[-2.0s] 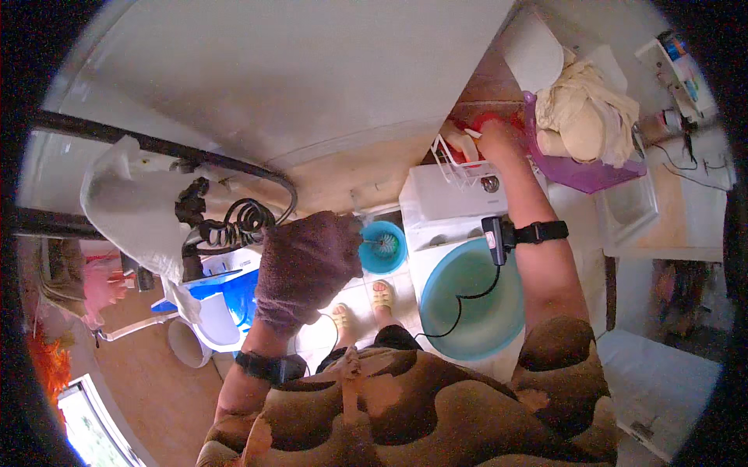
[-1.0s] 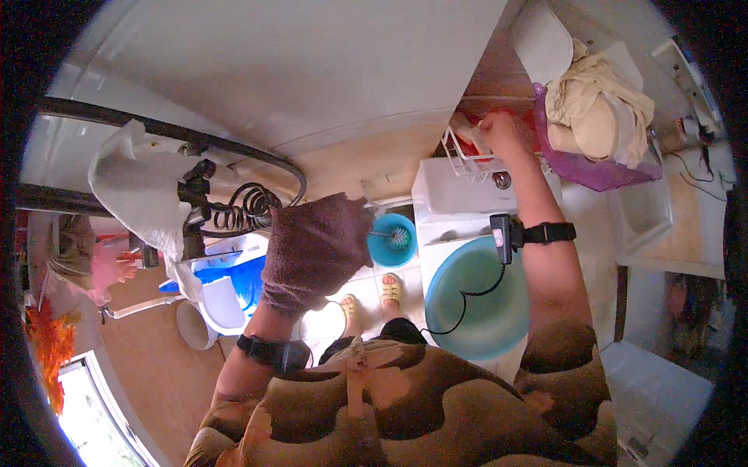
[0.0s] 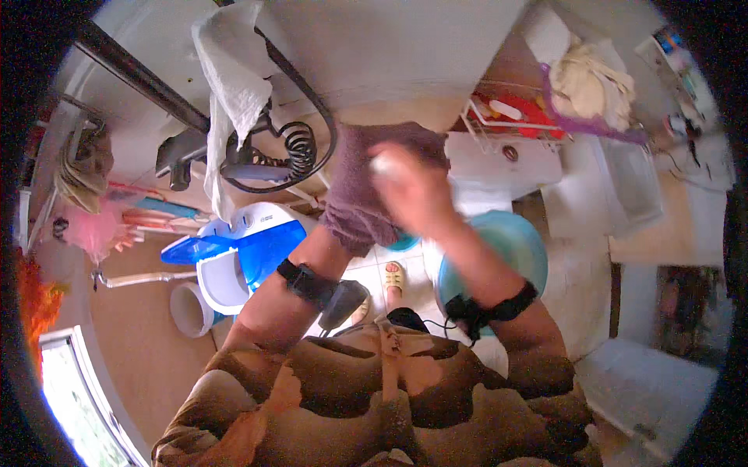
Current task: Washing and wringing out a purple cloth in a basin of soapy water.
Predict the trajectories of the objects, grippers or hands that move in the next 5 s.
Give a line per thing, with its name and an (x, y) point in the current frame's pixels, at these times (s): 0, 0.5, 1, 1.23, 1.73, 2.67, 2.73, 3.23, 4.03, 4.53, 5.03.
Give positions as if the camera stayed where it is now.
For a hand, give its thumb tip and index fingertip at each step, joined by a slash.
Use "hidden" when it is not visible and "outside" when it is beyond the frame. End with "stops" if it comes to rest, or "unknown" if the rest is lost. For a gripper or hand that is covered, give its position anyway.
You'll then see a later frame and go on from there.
purple cloth: (360, 181) (396, 267) (477, 305) (558, 350) (607, 391) (661, 364) (640, 372) (669, 375) (685, 332) (682, 344) (694, 326)
white soap bar: (382, 167) (485, 181) (467, 311) (586, 330) (656, 357) (638, 359) (662, 343) (668, 366) (694, 329) (686, 352) (699, 326)
left hand: (423, 183)/(424, 157) (448, 254)/(470, 220) (538, 353)/(567, 332) (592, 374)/(614, 361) (626, 403)/(646, 379) (652, 381)/(659, 376) (666, 351)/(670, 353) (672, 392)/(677, 383) (685, 353)/(688, 348) (680, 359)/(685, 353) (695, 340)/(696, 338)
right hand: (386, 170)/(386, 141) (448, 205)/(466, 178) (490, 311)/(513, 295) (578, 334)/(598, 319) (651, 360)/(662, 351) (645, 361)/(652, 352) (660, 351)/(666, 344) (666, 368)/(670, 363) (691, 331)/(695, 329) (687, 349)/(689, 345) (699, 323)/(702, 321)

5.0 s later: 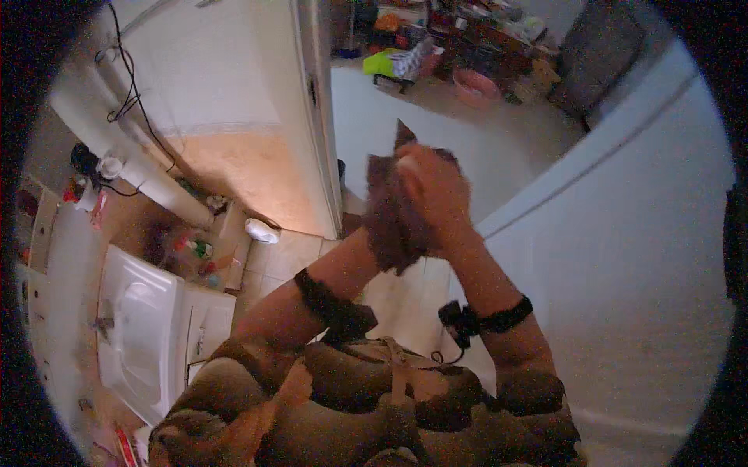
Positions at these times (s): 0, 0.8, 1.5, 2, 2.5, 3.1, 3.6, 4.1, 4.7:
purple cloth: (392, 204) (450, 95) (420, 58) (382, 29) (365, 15) (336, 3) (303, 4) (291, 0) outside
white soap bar: (407, 169) hidden hidden (413, 24) hidden hidden hidden hidden hidden
left hand: (447, 196)/(451, 178) (449, 93)/(439, 80) (449, 45)/(435, 33) (409, 29)/(397, 16) (352, 12)/(355, 7) (318, 6)/outside outside (274, 3)/outside (253, 1)/outside
right hand: (397, 170)/(397, 152) (457, 76)/(449, 75) (425, 37)/(422, 39) (407, 11)/(400, 15) outside outside outside outside outside

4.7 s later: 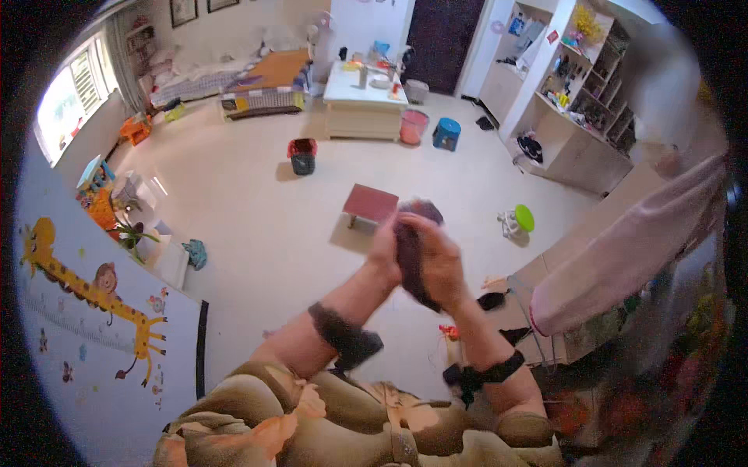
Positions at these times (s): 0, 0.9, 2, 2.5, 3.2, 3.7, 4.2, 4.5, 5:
purple cloth: (411, 251) (481, 141) (501, 105) (511, 103) (515, 86) (510, 79) (505, 73) (505, 70) hidden
left hand: (396, 209)/(424, 208) (462, 135)/(473, 140) (496, 96)/(506, 97) (510, 95)/(516, 97) (510, 79)/(517, 83) (503, 74)/(510, 75) (498, 65)/(502, 69) (501, 64)/(505, 66) (497, 59)/(501, 61)
right hand: (416, 237)/(409, 221) (461, 131)/(455, 125) (505, 106)/(503, 96) (513, 96)/(509, 88) (519, 82)/(516, 77) (505, 75)/(501, 70) (507, 70)/(505, 66) (508, 67)/(506, 63) (498, 61)/(496, 58)

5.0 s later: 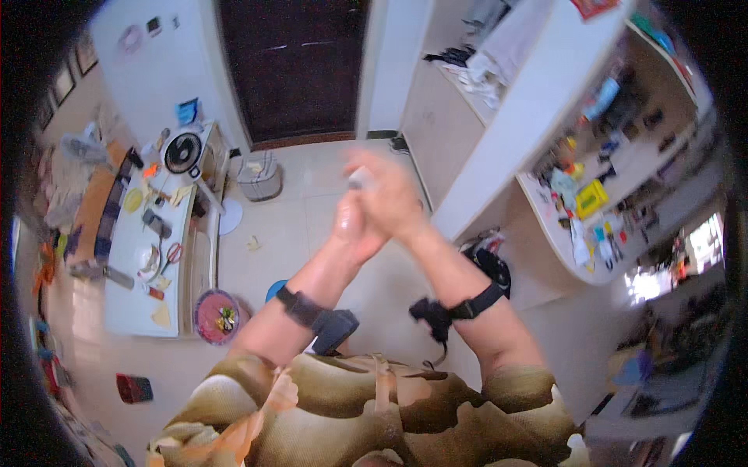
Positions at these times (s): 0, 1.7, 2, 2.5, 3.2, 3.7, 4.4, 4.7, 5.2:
purple cloth: hidden (365, 62) (342, 58) (346, 47) (320, 32) (296, 30) (313, 43) (298, 63) (256, 177)
white soap bar: (360, 179) (371, 42) (352, 50) (350, 36) (332, 30) (313, 34) hidden hidden hidden
left hand: (359, 172)/(391, 162) (357, 58)/(366, 57) (334, 48)/(348, 44) (334, 43)/(345, 42) (306, 29)/(313, 27) (293, 39)/(295, 37) (302, 39)/(306, 38) (278, 65)/(284, 53) (247, 290)/(216, 273)
right hand: (364, 187)/(353, 168) (365, 41)/(360, 41) (347, 47)/(344, 43) (341, 36)/(340, 36) (324, 29)/(320, 29) (309, 32)/(306, 31) outside outside (250, 263)/(240, 276)

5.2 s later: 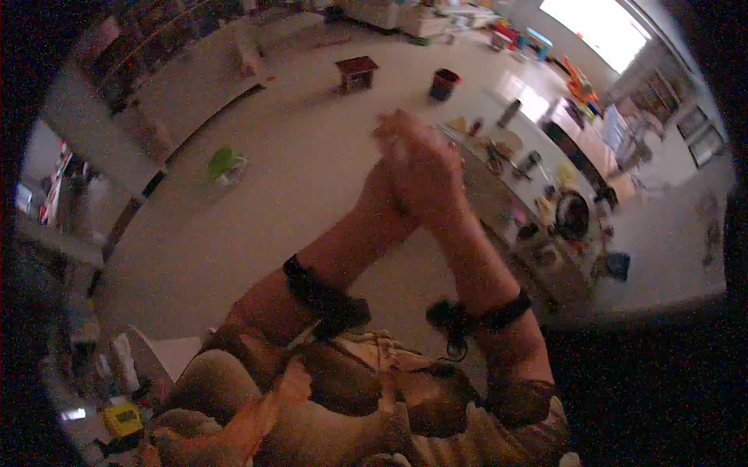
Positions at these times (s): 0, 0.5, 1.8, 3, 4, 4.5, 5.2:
purple cloth: (491, 229) (293, 59) outside outside outside outside outside
white soap bar: hidden (307, 116) outside outside outside outside outside
left hand: (377, 130)/(418, 123) (292, 30)/(318, 23) outside outside outside outside outside
right hand: (398, 149)/(391, 129) (322, 65)/(313, 56) outside outside outside outside outside

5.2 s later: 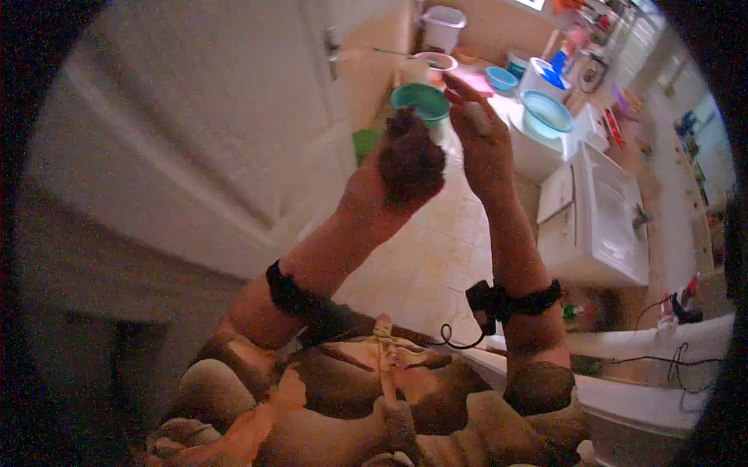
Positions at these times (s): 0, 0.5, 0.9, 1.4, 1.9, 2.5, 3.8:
purple cloth: (410, 160) (522, 112) (521, 92) (520, 63) (502, 48) (509, 38) (534, 39)
white soap bar: (477, 119) (542, 104) (529, 91) (516, 63) (507, 46) (516, 34) (538, 36)
left hand: (380, 135)/(407, 125) (505, 93)/(528, 101) (525, 75)/(541, 82) (519, 51)/(531, 54) (494, 41)/(508, 41) (501, 29)/(511, 32) (530, 33)/(538, 40)
right hand: (438, 117)/(440, 85) (530, 100)/(541, 79) (529, 86)/(529, 70) (518, 51)/(516, 42) (507, 44)/(506, 40) (507, 33)/(506, 30) (533, 36)/(531, 33)

